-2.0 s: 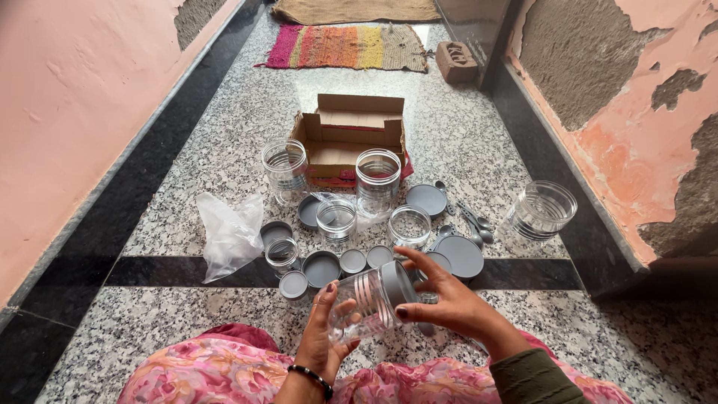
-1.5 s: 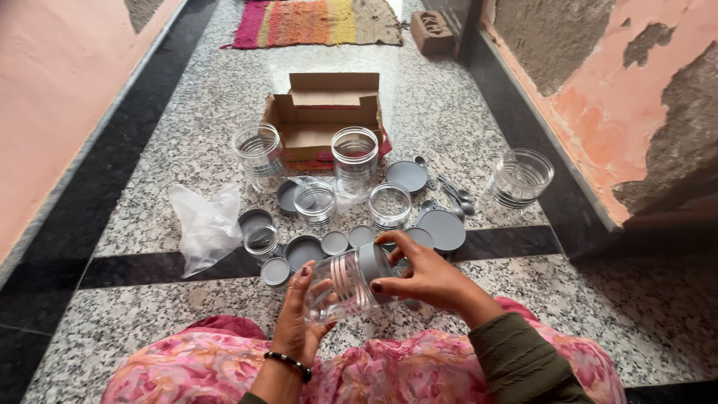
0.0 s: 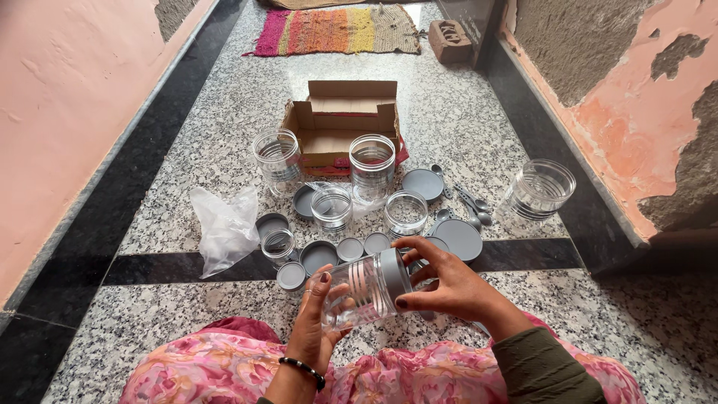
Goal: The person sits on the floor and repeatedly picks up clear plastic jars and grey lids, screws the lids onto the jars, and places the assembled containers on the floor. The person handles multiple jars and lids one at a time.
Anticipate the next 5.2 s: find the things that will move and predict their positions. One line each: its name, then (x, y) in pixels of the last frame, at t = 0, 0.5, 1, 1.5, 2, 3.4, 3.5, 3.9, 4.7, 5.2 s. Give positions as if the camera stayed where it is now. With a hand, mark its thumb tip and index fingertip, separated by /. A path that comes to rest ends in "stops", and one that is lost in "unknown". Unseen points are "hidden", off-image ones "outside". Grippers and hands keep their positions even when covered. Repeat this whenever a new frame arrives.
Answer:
medium clear plastic jar: (353, 292) (351, 291) (353, 292) (351, 292) (350, 289) (360, 290) (357, 288) (359, 290) (360, 316) (362, 301)
medium grey lid: (395, 279) (391, 278) (392, 282) (390, 283) (389, 278) (402, 284) (398, 279) (401, 284) (377, 296) (374, 287)
left hand: (323, 278)/(327, 268) (320, 276)/(327, 268) (324, 276)/(329, 267) (321, 275)/(329, 266) (322, 272)/(325, 261) (336, 273)/(333, 259) (330, 270)/(329, 258) (334, 272)/(332, 261) (320, 310)/(308, 278) (320, 319)/(304, 279)
right hand: (399, 303)/(395, 247) (393, 304)/(389, 244) (392, 288)/(392, 246) (390, 288)/(388, 246) (394, 282)/(392, 238) (404, 259)/(403, 259) (405, 268)/(400, 245) (402, 260)/(399, 249) (378, 323)/(373, 267) (378, 313)/(372, 254)

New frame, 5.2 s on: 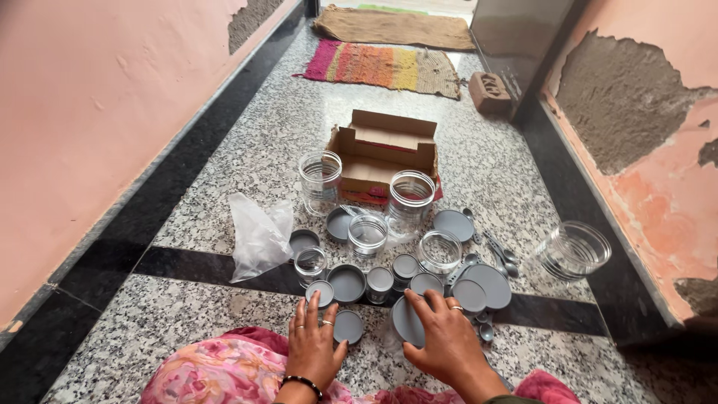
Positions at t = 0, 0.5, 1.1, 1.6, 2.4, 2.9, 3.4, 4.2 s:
medium clear plastic jar: (367, 240) (367, 240) (367, 240) (367, 240) (367, 240) (367, 240) (365, 242) (352, 231)
medium grey lid: (346, 283) (346, 283) (346, 283) (346, 283) (344, 269) (381, 232) (373, 229) (377, 221)
left hand: (344, 342)/(334, 300) (353, 359)/(362, 344) (348, 358)/(352, 332) (328, 320)/(311, 289) (332, 323)/(309, 287) (333, 323)/(308, 286) (333, 322)/(308, 284) (337, 328)/(310, 281)
right hand: (409, 345)/(409, 286) (404, 332)/(419, 280) (406, 323)/(418, 279) (348, 308)/(340, 301) (353, 285)/(355, 279) (391, 238)/(396, 227) (374, 230)/(389, 213) (362, 243)/(375, 196)

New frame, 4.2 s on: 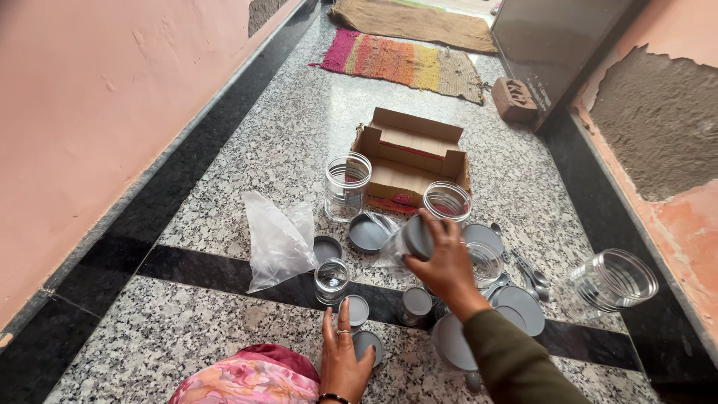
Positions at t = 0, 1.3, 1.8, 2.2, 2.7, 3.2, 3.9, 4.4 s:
medium clear plastic jar: (395, 247) (485, 320) (453, 340) (458, 345) (455, 346) (453, 346) (448, 344) (443, 343)
medium grey lid: (420, 237) (533, 316) (501, 339) (509, 349) (503, 351) (501, 352) (489, 350) (485, 348)
left hand: (370, 350)/(343, 296) (409, 308)/(386, 286) (435, 318)/(405, 294) (424, 322)/(403, 299) (430, 319)/(406, 301) (427, 323)/(405, 301) (437, 328)/(408, 295) (426, 324)/(403, 298)
right hand: (406, 262)/(423, 211) (520, 339)/(547, 278) (523, 372)/(515, 291) (541, 393)/(517, 305) (530, 394)/(509, 307) (528, 394)/(506, 310) (514, 355)/(494, 311) (510, 369)/(496, 306)

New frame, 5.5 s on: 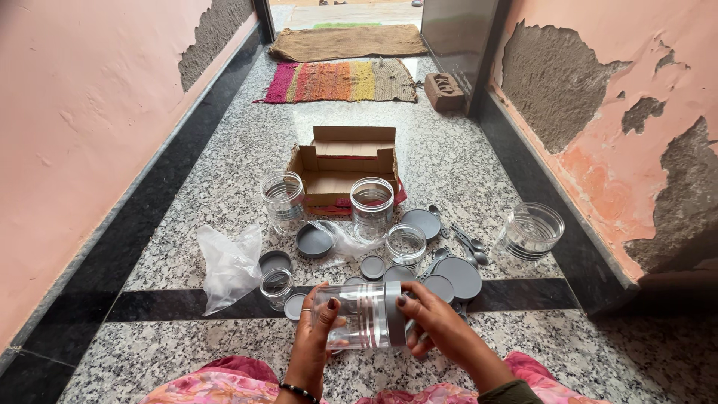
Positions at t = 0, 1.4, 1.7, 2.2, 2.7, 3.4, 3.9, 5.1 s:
medium clear plastic jar: hidden hidden hidden hidden (389, 329) (389, 333) (366, 321) (351, 310)
medium grey lid: hidden hidden hidden hidden (390, 312) (392, 315) (368, 304) (349, 291)
medium clear plastic jar: (352, 316) (347, 311) (349, 311) (343, 314) (395, 274) (501, 316) (497, 314) (507, 320)
medium grey lid: (395, 313) (389, 309) (392, 310) (385, 311) (440, 273) (510, 296) (509, 297) (522, 302)
small jar with grey lid: (398, 276) (398, 276) (398, 276) (398, 276) (398, 276) (398, 276) (398, 276) (416, 286)
left hand: (331, 303)/(321, 286) (325, 298)/(319, 282) (329, 298)/(319, 278) (324, 302)/(314, 286) (338, 304)/(326, 283) (401, 344)/(405, 301) (380, 332)/(381, 289) (363, 320)/(359, 280)
right hand: (400, 299)/(398, 287) (392, 310)/(395, 275) (396, 297)/(396, 279) (388, 310)/(391, 278) (437, 275)/(445, 245) (498, 316)/(509, 271) (482, 313)/(504, 265) (418, 343)/(409, 299)

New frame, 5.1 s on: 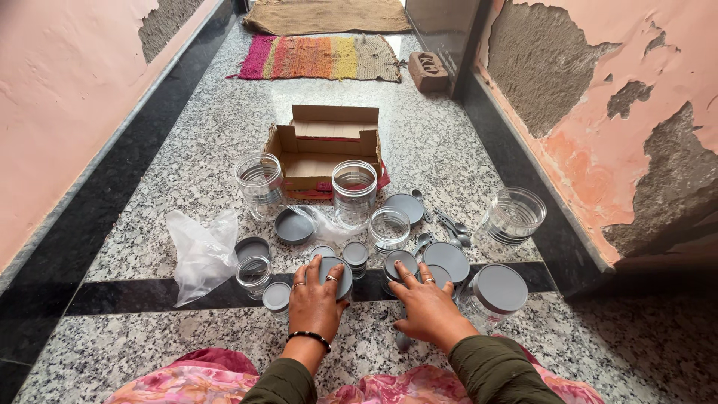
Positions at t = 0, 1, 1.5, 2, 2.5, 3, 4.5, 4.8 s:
medium clear plastic jar: (333, 295) (315, 294) stops
medium grey lid: (331, 277) (315, 276) stops
large clear plastic jar: (509, 219) (502, 215) (448, 221) (365, 275) (347, 268) (339, 259) (335, 314) (335, 317)
large grey lid: (447, 261) (447, 261) (447, 261) (447, 261) (447, 261) (445, 259) (399, 290) (394, 294)
left hand: (345, 305)/(341, 265) (345, 299)/(341, 266) (348, 311)/(341, 269) (306, 276)/(324, 269) (286, 275)/(308, 267) (272, 274)/(294, 262) (285, 302)/(284, 287) (285, 305)/(285, 290)
right hand: (400, 328)/(392, 283) (512, 229)/(520, 227) (471, 247)/(474, 245) (415, 287)/(419, 278) (434, 232)/(441, 214) (427, 258)/(440, 229) (408, 300)/(398, 244) (408, 307)/(393, 246)

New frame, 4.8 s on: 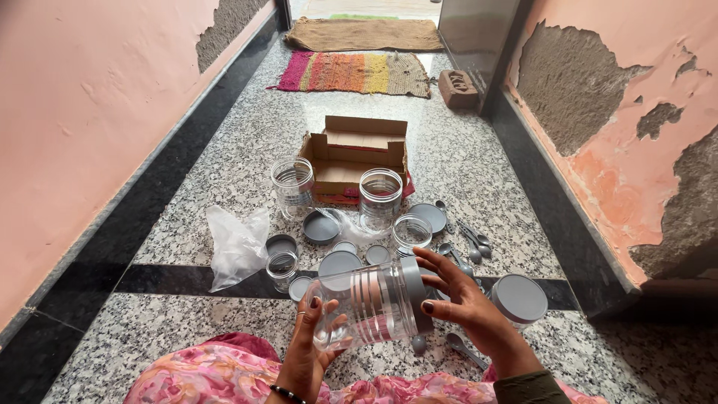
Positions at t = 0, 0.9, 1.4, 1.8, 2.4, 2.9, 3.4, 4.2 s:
large grey lid: (416, 294) (411, 302) (413, 298) (413, 295) (411, 300) (410, 302) (405, 303) (412, 316)
right hand: (430, 305)/(417, 250) (423, 314)/(412, 258) (423, 304)/(414, 256) (421, 316)/(414, 258) (421, 321)/(411, 262) (415, 311)/(409, 263) (409, 320)/(406, 258) (419, 289)/(425, 278)

